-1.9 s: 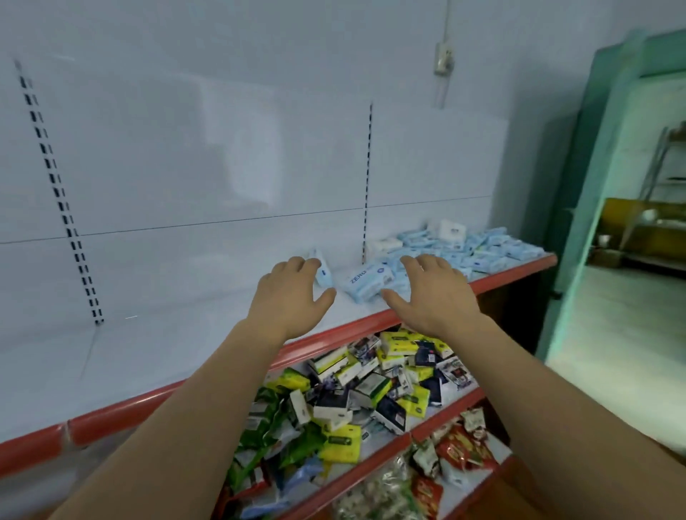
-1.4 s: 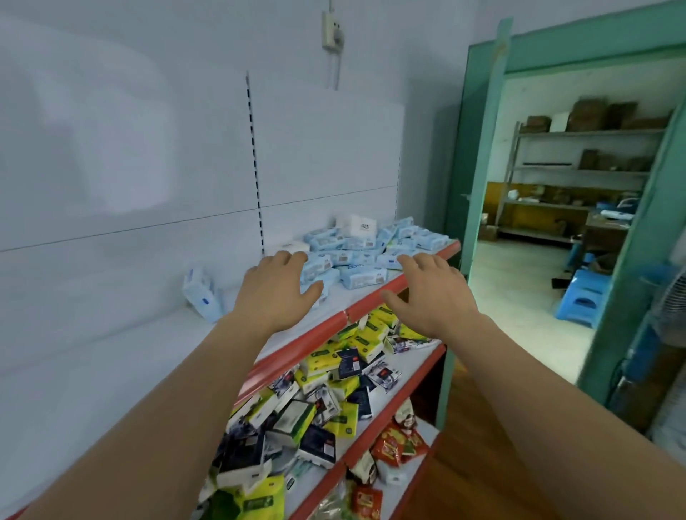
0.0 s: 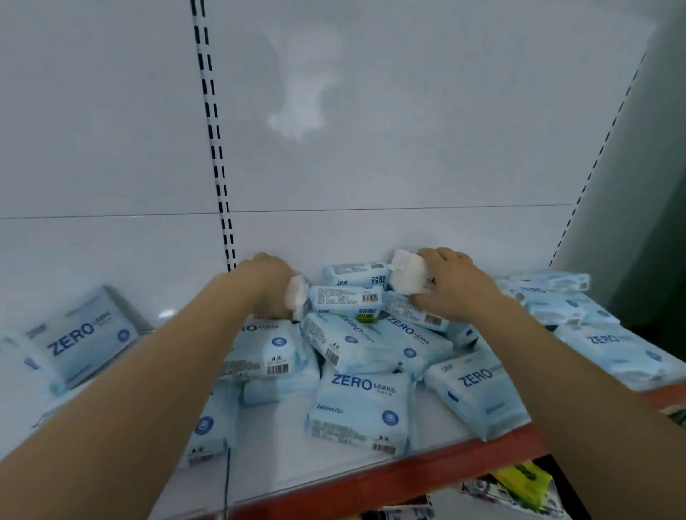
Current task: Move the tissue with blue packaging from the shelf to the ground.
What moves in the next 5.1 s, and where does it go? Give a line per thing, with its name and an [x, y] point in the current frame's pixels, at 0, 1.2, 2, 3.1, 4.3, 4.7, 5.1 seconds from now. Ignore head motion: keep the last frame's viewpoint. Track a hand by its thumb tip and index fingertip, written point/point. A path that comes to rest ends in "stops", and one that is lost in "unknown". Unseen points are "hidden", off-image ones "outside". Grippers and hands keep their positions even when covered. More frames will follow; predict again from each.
white tissue pack: [297, 295] outside hidden hidden hidden hidden hidden
white tissue pack: [408, 271] outside hidden hidden outside outside outside
left hand: [295, 317]/[296, 286] outside unknown
right hand: [409, 298]/[418, 251] outside unknown

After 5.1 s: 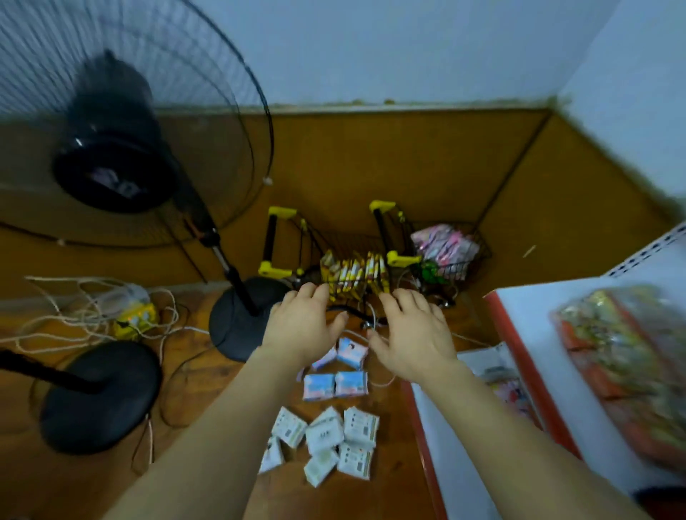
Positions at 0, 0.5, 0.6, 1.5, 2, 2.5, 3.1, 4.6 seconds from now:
left hand: [346, 309]/[328, 281] [479, 152]/[442, 89] [606, 79]/[543, 10] unknown
right hand: [369, 325]/[383, 289] [519, 184]/[562, 119] [665, 135]/outside unknown

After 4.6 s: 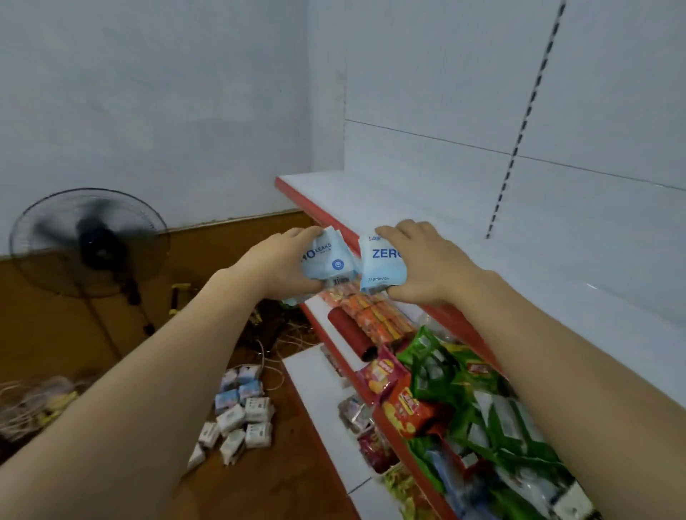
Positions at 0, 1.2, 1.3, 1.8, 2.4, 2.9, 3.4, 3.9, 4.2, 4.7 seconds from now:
light blue ZERO tissue pack: [327, 256] [237, 421] [240, 436] [250, 466] [247, 476] stops
light blue ZERO tissue pack: [383, 263] [262, 408] [264, 425] [271, 458] [274, 463] stops
left hand: [329, 285]/[321, 225] [240, 430]/[225, 409] [242, 446]/[228, 425] [250, 478]/[244, 455] [244, 438]/[233, 425] [214, 337]/[202, 326] [210, 234]/[199, 219] [312, 207]/[312, 187] [417, 234]/[423, 205] outside
right hand: [378, 291]/[378, 225] [262, 417]/[259, 389] [264, 434]/[262, 406] [271, 468]/[267, 443] [253, 434]/[256, 415] [222, 332]/[228, 316] [218, 241]/[227, 222] [327, 217]/[350, 193] [445, 252]/[487, 223] outside

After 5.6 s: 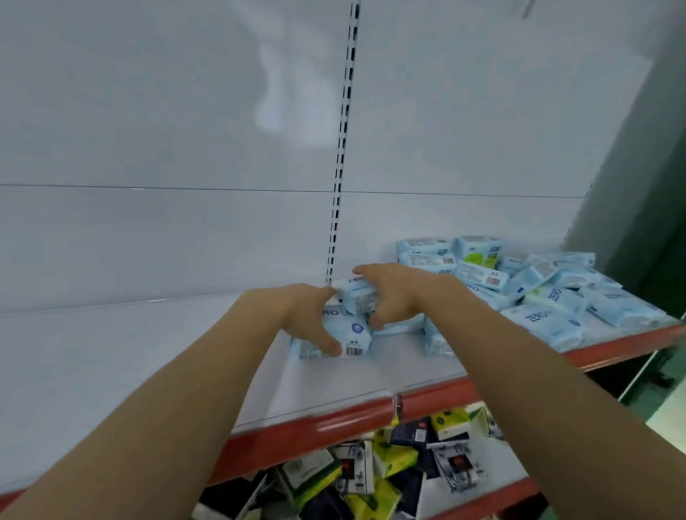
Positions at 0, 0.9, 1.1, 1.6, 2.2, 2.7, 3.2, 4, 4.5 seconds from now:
light blue ZERO tissue pack: [338, 332] [96, 375] outside hidden hidden hidden outside hidden hidden
light blue ZERO tissue pack: [359, 294] [171, 295] outside hidden hidden outside outside outside outside
left hand: [338, 351]/[333, 301] [121, 396]/[50, 327] outside unknown
right hand: [373, 325]/[354, 267] [195, 339]/[161, 264] outside unknown

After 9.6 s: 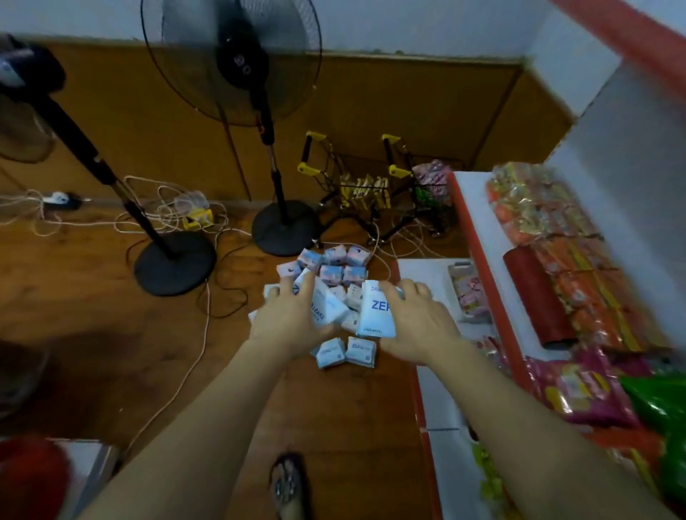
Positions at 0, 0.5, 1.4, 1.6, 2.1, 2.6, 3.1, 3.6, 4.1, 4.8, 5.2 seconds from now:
light blue ZERO tissue pack: [325, 301] [267, 314] [274, 350] [269, 350] [269, 350] [269, 350] hidden hidden hidden hidden hidden
light blue ZERO tissue pack: [376, 310] [305, 318] [293, 351] [296, 350] [296, 350] [296, 350] hidden hidden hidden hidden hidden
left hand: [345, 318]/[311, 266] [276, 337]/[267, 300] [279, 369]/[276, 342] [278, 359]/[273, 337] [270, 289]/[264, 272] [274, 172]/[265, 142] [377, 71]/[383, 5] unknown
right hand: [377, 338]/[382, 275] [301, 329]/[312, 299] [290, 360]/[295, 342] [290, 352]/[295, 335] [285, 287]/[292, 268] [286, 177]/[300, 147] [387, 84]/[433, 36] unknown

